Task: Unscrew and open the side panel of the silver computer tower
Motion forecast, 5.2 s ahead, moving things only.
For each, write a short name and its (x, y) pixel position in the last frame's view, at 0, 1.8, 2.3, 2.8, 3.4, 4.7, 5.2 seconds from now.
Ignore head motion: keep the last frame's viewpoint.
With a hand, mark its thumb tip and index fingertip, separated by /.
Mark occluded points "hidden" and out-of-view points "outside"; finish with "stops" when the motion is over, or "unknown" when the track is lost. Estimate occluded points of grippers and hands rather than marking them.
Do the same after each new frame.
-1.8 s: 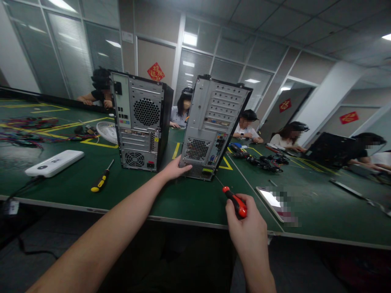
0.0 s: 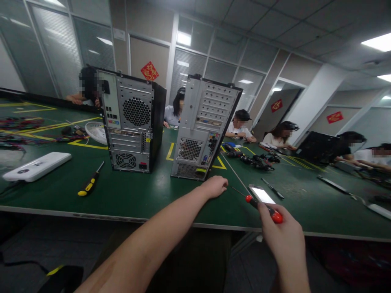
red and black screwdriver: (261, 206) (208, 207) stops
left hand: (226, 190)/(227, 188) (180, 162)/(179, 156) stops
right hand: (260, 203)/(261, 208) (208, 212)/(210, 212) (208, 212)/(210, 211) (207, 213)/(210, 212) (205, 211)/(210, 210) (199, 214)/(205, 205) (204, 215)/(210, 208)

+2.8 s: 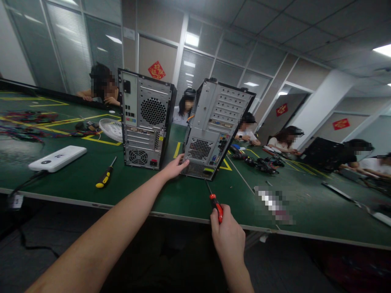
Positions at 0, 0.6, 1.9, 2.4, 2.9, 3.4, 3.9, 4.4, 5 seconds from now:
right hand: (216, 211)/(218, 210) (214, 209)/(217, 209) (209, 212)/(214, 203) (213, 212)/(218, 206) (212, 218)/(216, 208) (216, 220)/(216, 207) (214, 219)/(216, 208) (216, 222)/(217, 210) (212, 222)/(213, 212)

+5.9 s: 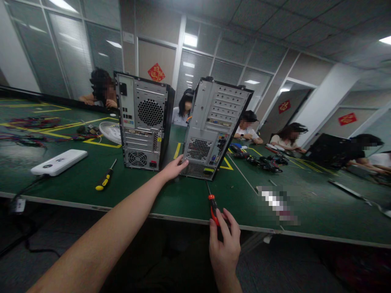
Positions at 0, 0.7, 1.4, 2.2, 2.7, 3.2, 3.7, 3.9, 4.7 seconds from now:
right hand: (213, 221)/(215, 209) (214, 222)/(215, 210) (213, 220)/(218, 214) (216, 220)/(222, 214) (215, 222)/(216, 210) (214, 220)/(220, 214) (216, 223)/(217, 212) (211, 221)/(223, 211) (214, 222)/(215, 212)

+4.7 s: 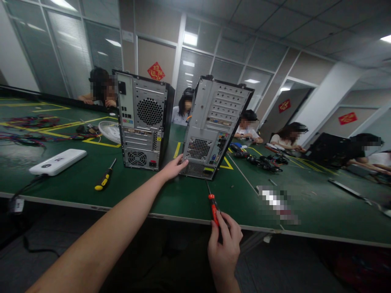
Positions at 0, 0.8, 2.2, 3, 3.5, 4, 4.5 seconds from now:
right hand: (214, 222)/(215, 211) (214, 222)/(218, 214) (214, 221)/(224, 213) (212, 221)/(219, 211) stops

